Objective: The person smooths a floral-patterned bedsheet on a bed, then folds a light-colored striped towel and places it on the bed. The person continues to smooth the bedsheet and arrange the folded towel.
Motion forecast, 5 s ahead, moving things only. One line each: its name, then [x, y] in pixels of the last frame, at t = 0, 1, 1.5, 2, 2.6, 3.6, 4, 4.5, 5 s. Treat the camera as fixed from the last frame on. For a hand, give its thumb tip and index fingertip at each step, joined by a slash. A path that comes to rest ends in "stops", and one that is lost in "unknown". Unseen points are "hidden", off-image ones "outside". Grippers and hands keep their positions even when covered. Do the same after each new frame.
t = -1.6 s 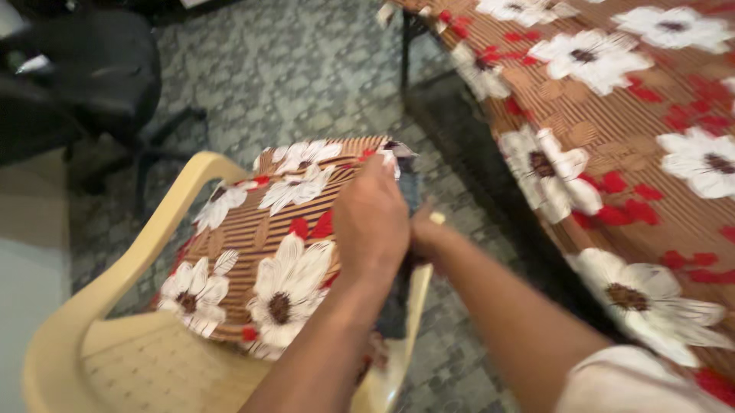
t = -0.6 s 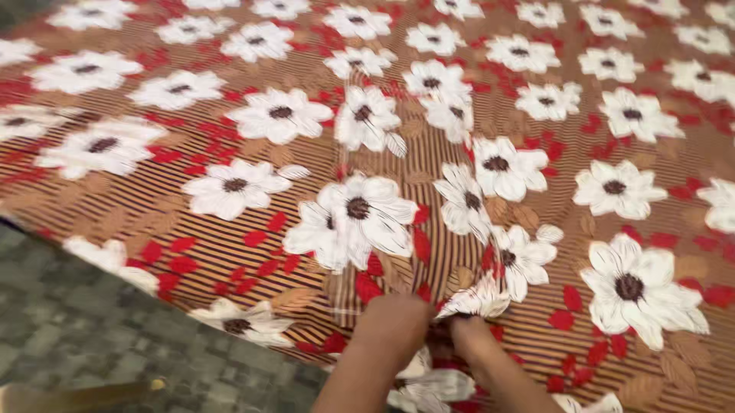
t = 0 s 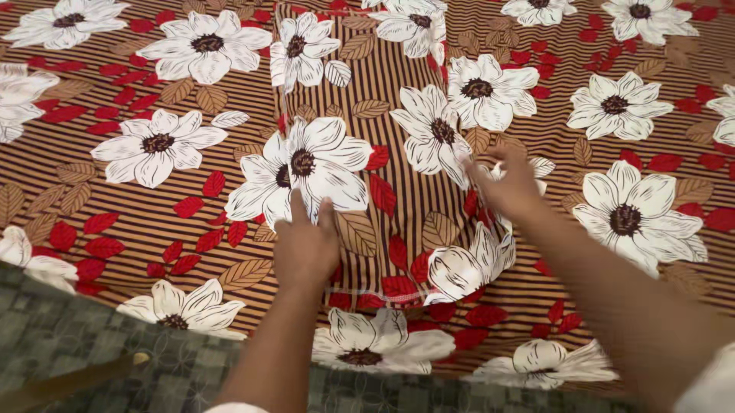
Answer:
brown striped floral pillow: [373, 161] [431, 136] [423, 146] [408, 144] [435, 102] [439, 117] [445, 96] [421, 119] [453, 53]
left hand: [328, 199]/[290, 189] [481, 89]/[460, 36] [440, 99]/[423, 72] [362, 80]/[333, 52] [326, 41]/[289, 35] [431, 73]/[417, 35] [422, 87]/[406, 54] [398, 103]/[380, 95] outside
right hand: [459, 160]/[489, 149] [535, 96]/[578, 60] [508, 126]/[548, 101] [504, 149]/[569, 135] [623, 54]/[626, 93] [464, 78]/[493, 49] [463, 80]/[493, 51] [453, 102]/[473, 92] outside

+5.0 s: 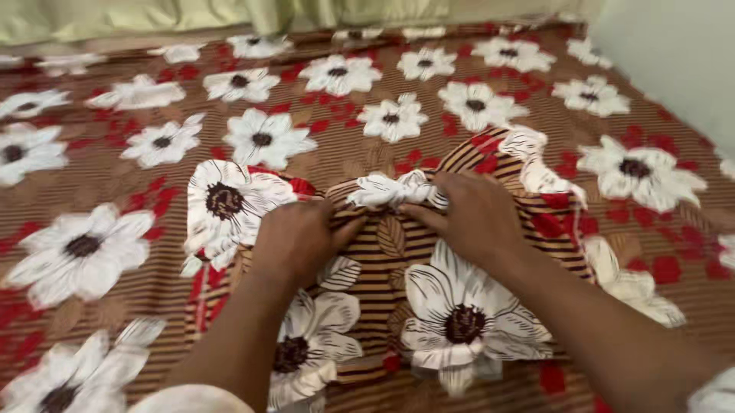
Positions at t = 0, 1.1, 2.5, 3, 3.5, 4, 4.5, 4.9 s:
brown striped floral pillow: [390, 270] [382, 197] [380, 195] [386, 64] [385, 55] [384, 43] [390, 53] [403, 75]
left hand: [360, 220]/[324, 223] [353, 168]/[319, 140] [333, 179]/[322, 173] [345, 56]/[326, 60] [359, 112]/[340, 76] [319, 97]/[329, 73] [326, 115]/[322, 87] [374, 118]/[352, 91]
right hand: [403, 209]/[433, 183] [417, 163]/[436, 147] [427, 178]/[430, 170] [415, 39]/[431, 50] [406, 93]/[414, 64] [454, 97]/[445, 68] [443, 110]/[444, 75] [433, 113]/[443, 78]

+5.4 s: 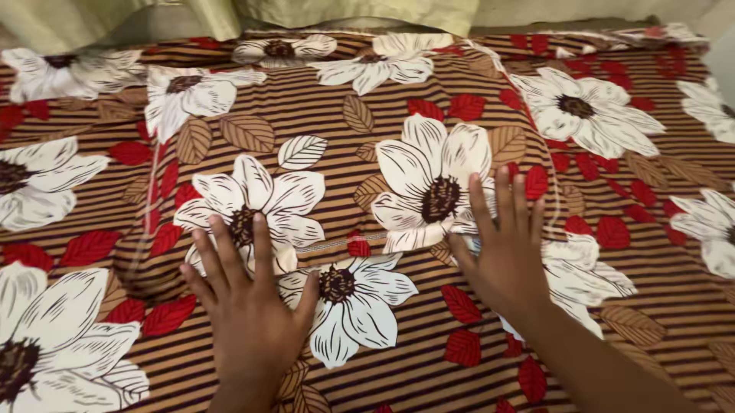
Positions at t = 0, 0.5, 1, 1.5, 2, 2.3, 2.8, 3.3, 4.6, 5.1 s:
left hand: [311, 274]/[250, 216] [315, 308]/[244, 248] outside/[226, 359] [371, 299]/[329, 260] outside outside outside outside outside outside
right hand: [445, 232]/[472, 171] [424, 333]/[466, 277] outside/[482, 376] [456, 291]/[470, 261] outside/[481, 389] outside outside outside outside outside

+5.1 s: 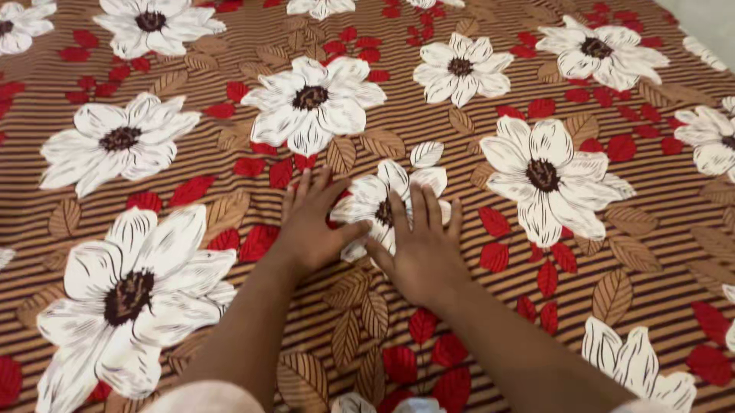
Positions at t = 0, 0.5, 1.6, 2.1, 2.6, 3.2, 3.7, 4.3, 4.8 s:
left hand: [367, 228]/[347, 179] [353, 159]/[332, 125] outside outside unknown
right hand: [370, 243]/[398, 191] [359, 132]/[379, 104] [125, 333]/[114, 254] outside unknown

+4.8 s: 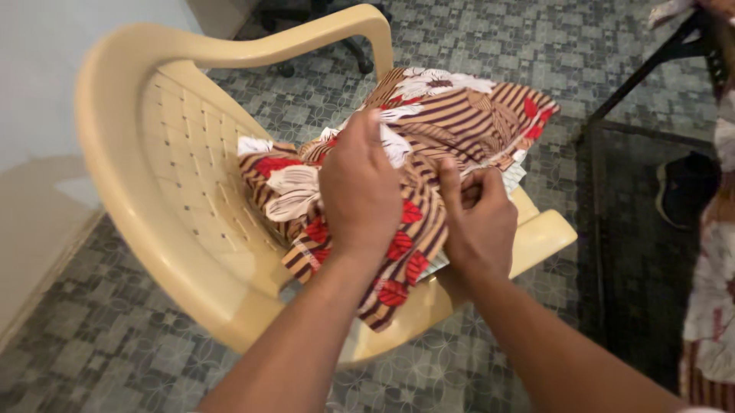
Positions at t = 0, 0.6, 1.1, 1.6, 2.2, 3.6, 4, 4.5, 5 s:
brown striped floral pillow: [402, 166] [628, 130] outside outside outside outside outside outside outside
left hand: [372, 120]/[375, 140] outside/[685, 148] outside outside outside outside outside outside outside
right hand: [443, 169]/[461, 199] [728, 134]/[665, 126] outside outside outside outside outside outside outside

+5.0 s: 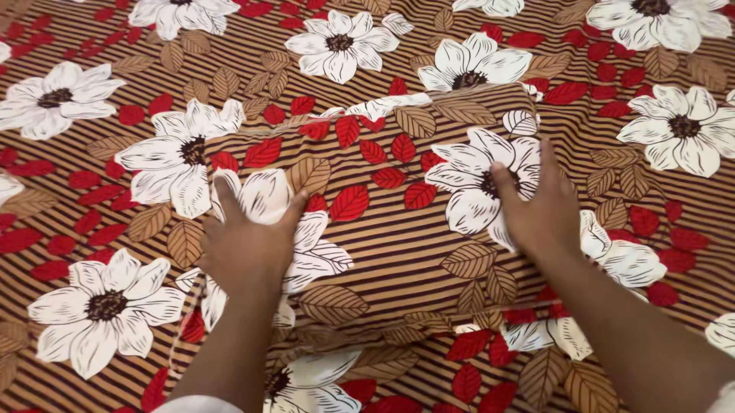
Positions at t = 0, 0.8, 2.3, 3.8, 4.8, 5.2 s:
brown striped floral pillow: [385, 224] [436, 257] [433, 311] [445, 308] [415, 157] [412, 151]
left hand: [307, 194]/[214, 175] [308, 200]/[293, 166] [409, 273]/[403, 258] [353, 211]/[323, 171] [316, 60]/[287, 56] [321, 65]/[295, 58]
right hand: [492, 164]/[552, 133] [562, 200]/[614, 155] [499, 314]/[521, 296] [589, 285]/[676, 261] [551, 106]/[608, 86] [543, 104]/[596, 81]

